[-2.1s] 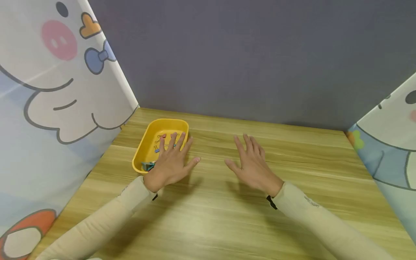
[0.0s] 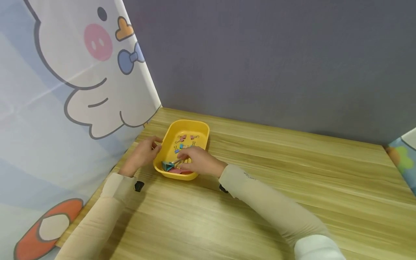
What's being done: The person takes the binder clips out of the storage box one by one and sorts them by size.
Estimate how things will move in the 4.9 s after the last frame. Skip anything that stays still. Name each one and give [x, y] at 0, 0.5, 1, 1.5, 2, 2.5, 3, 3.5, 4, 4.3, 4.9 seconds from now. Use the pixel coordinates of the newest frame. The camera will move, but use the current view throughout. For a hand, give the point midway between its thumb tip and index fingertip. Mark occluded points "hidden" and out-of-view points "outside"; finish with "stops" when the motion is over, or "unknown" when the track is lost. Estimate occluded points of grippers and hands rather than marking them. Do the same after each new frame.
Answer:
large blue binder clip: [168, 166] [168, 166] [165, 166] [165, 164] [175, 155] [199, 136] [224, 137] [234, 146] [235, 150] stops
right hand: [175, 165] [167, 166] [166, 171] [167, 169] [176, 157] [201, 139] [227, 141] [238, 149] stops

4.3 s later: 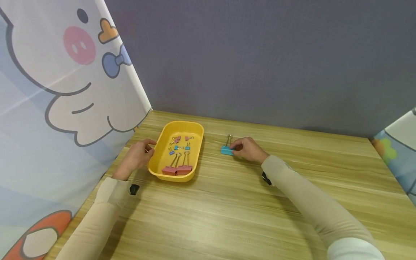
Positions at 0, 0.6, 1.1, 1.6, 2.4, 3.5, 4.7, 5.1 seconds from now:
large pink binder clip: [185, 170] [185, 170] [185, 170] [185, 170] [185, 170] [181, 171] [182, 159] [192, 151]
right hand: [231, 153] [231, 149] [219, 144] [197, 153] [173, 170] [184, 169] [181, 162] [194, 153]

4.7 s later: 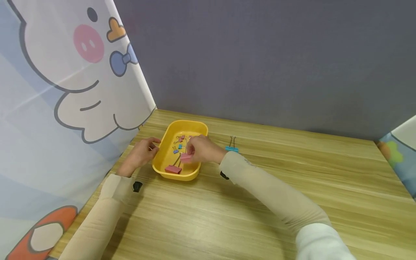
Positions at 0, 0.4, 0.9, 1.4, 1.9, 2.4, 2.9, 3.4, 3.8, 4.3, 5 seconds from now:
large pink binder clip: [187, 157] [197, 150] [228, 144] [250, 149] [249, 154] [245, 153] stops
right hand: [186, 161] [198, 152] [231, 146] [253, 151] [251, 156] [246, 155] [243, 150] [220, 149] [198, 152] [178, 162] [175, 173]

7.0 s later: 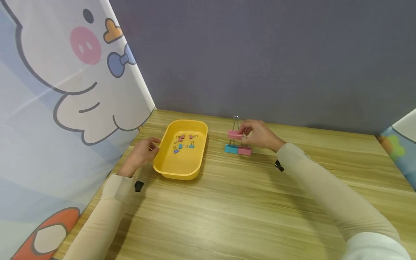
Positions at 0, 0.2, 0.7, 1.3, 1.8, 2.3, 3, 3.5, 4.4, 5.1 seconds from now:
large pink binder clip: [235, 134] [242, 138] [260, 150] [258, 153] stops
small turquoise binder clip: [192, 147] [192, 147] [192, 147] [192, 147] [192, 147] [192, 147] [192, 147] [192, 147] hidden [199, 133]
right hand: [241, 138] [247, 142] [267, 153] [264, 156] [262, 152] [229, 144] [191, 144] [187, 146] [187, 147] [198, 135]

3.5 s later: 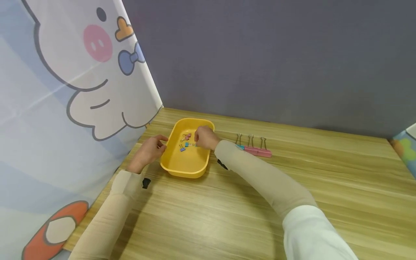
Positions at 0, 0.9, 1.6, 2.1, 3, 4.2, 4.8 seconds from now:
small turquoise binder clip: [197, 145] hidden [206, 132] [225, 146] [229, 166] stops
right hand: [194, 145] [194, 146] [205, 133] [225, 150] [230, 170] [209, 148] [186, 149]

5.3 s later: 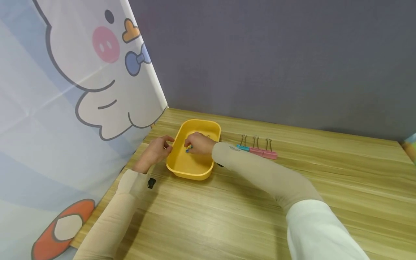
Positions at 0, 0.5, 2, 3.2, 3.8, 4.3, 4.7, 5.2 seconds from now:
small blue binder clip: [188, 151] [188, 151] [199, 147] [241, 166] stops
right hand: [184, 151] [186, 155] [196, 149] [242, 168] [240, 172] [237, 161] [224, 151] [211, 148]

